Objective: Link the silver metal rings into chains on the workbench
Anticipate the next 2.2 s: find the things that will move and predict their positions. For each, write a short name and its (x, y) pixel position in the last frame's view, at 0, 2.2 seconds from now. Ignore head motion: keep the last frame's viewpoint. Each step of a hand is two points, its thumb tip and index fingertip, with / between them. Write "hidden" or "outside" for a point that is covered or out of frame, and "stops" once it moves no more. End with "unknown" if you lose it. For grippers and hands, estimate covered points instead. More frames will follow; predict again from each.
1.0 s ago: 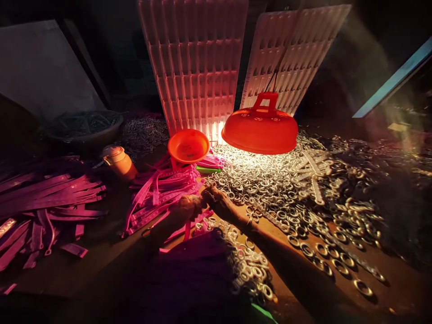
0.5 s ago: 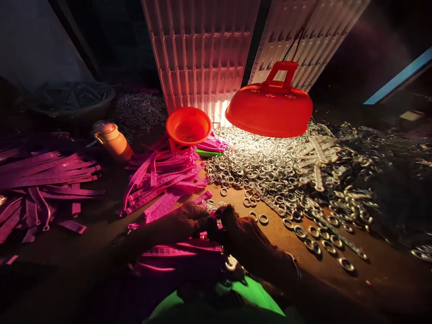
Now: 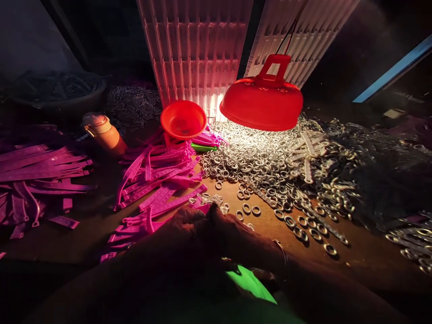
left hand: (214, 222)/(211, 232) (189, 184)/(191, 183)
right hand: (211, 240)/(207, 225) (261, 190)/(256, 188)

